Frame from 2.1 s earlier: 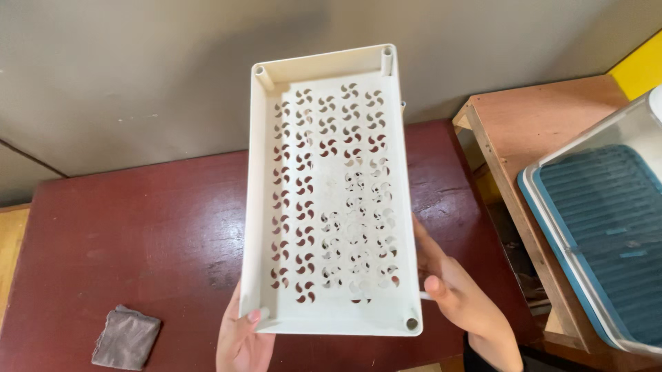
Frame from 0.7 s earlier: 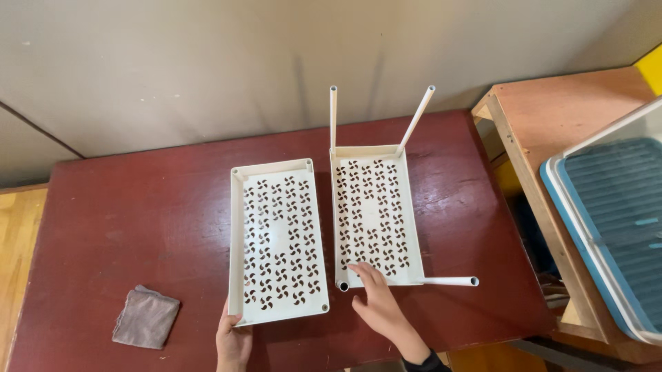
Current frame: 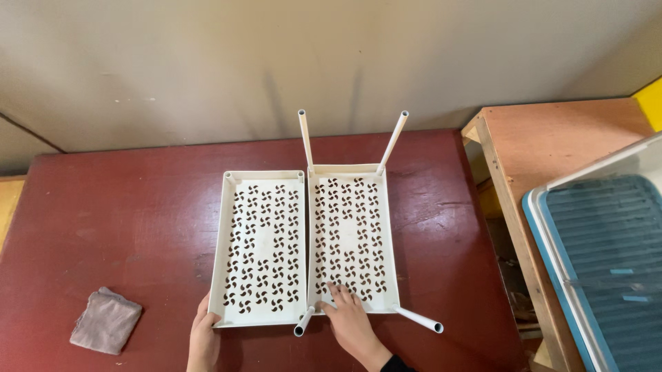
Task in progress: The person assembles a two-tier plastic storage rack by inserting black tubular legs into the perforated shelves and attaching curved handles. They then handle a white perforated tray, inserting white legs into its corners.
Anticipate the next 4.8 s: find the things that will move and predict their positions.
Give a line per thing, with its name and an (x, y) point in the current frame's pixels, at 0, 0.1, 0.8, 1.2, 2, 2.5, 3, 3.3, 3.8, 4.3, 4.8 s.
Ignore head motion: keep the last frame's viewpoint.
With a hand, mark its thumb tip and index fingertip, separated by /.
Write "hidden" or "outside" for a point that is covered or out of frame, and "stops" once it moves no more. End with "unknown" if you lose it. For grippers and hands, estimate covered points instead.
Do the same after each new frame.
left hand: (218, 317)/(219, 289) (218, 317)/(219, 291) (319, 346)/(314, 317) (327, 320)/(320, 330) (327, 321)/(311, 331) (329, 312)/(317, 327) (328, 314)/(323, 320) (333, 311)/(320, 326) (325, 320)/(316, 321) (332, 323)/(310, 331) (327, 308)/(321, 322)

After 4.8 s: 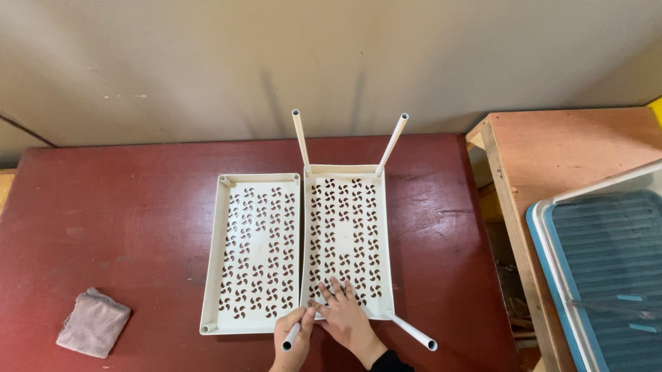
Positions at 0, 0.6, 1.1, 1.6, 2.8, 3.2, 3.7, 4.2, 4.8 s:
white tubular leg: (293, 332) (290, 337) (292, 342) (296, 344) (334, 240) (384, 228) stops
white tubular leg: (411, 331) (411, 331) (411, 331) (411, 331) (411, 331) (397, 316) (409, 312) stops
left hand: (314, 312)/(307, 325) (307, 311)/(306, 327) (303, 313)/(309, 324) (317, 329)/(302, 336) (330, 263)/(331, 240) (389, 336)/(402, 307) (426, 324)/(406, 325) (421, 323)/(404, 324) (420, 316)/(403, 323)
right hand: (318, 321)/(309, 300) (318, 323)/(308, 303) (317, 325)/(308, 304) (319, 323)/(309, 305) (355, 325)/(349, 311) (380, 322)/(382, 310) (363, 302)/(382, 273) (362, 300)/(377, 269) (366, 296)/(378, 268)

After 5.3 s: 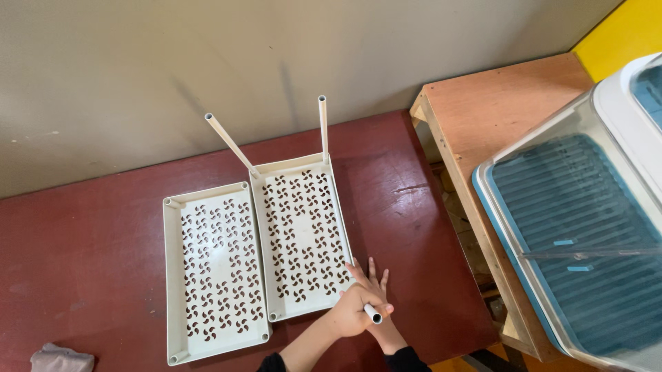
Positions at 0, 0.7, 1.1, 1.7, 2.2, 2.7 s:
white tubular leg: (368, 309) (374, 306) (378, 306) (384, 299) (322, 259) (338, 237)
left hand: (390, 305)/(378, 316) (393, 300)/(382, 309) (394, 307)/(379, 309) (403, 297)/(394, 301) (327, 257)/(326, 246) (309, 278)/(296, 251)
right hand: (339, 294)/(348, 263) (343, 291)/(351, 262) (344, 292)/(352, 261) (344, 290)/(353, 261) (331, 313)/(345, 264) (341, 280)/(338, 255)

